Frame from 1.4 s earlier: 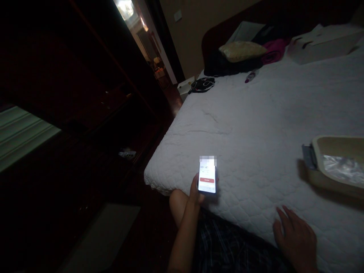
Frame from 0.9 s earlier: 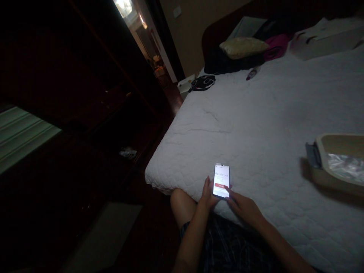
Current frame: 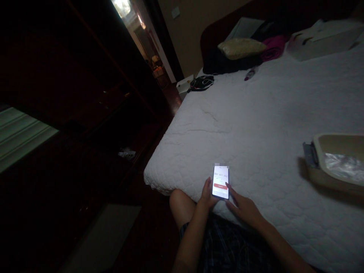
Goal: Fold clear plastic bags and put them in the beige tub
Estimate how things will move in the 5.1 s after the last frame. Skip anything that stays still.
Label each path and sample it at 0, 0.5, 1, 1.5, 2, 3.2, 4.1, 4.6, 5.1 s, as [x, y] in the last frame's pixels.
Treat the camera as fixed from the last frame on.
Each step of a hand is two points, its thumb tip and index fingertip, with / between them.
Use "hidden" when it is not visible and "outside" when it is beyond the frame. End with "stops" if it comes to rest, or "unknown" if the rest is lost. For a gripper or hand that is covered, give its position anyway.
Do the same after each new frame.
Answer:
left hand: [211, 177]/[223, 177] [211, 177]/[223, 177] [211, 177]/[223, 178] [212, 178]/[222, 178] [212, 178]/[222, 179] [218, 187]/[222, 178] stops
right hand: [227, 200]/[225, 185] [226, 201]/[222, 188] [227, 201]/[223, 187] [227, 195]/[225, 185] [228, 198]/[227, 189] [227, 201]/[221, 187] [230, 206]/[223, 196] [230, 207]/[223, 196] [228, 200]/[226, 184]

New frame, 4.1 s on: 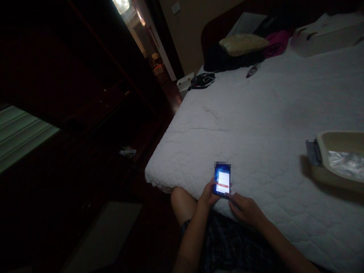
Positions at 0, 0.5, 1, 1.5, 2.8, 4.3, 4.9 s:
right hand: [231, 203]/[225, 194] [231, 204]/[224, 194] [229, 198]/[227, 182] [228, 198]/[226, 182] [227, 198]/[224, 184] [224, 185]/[229, 179] [224, 185]/[228, 181]

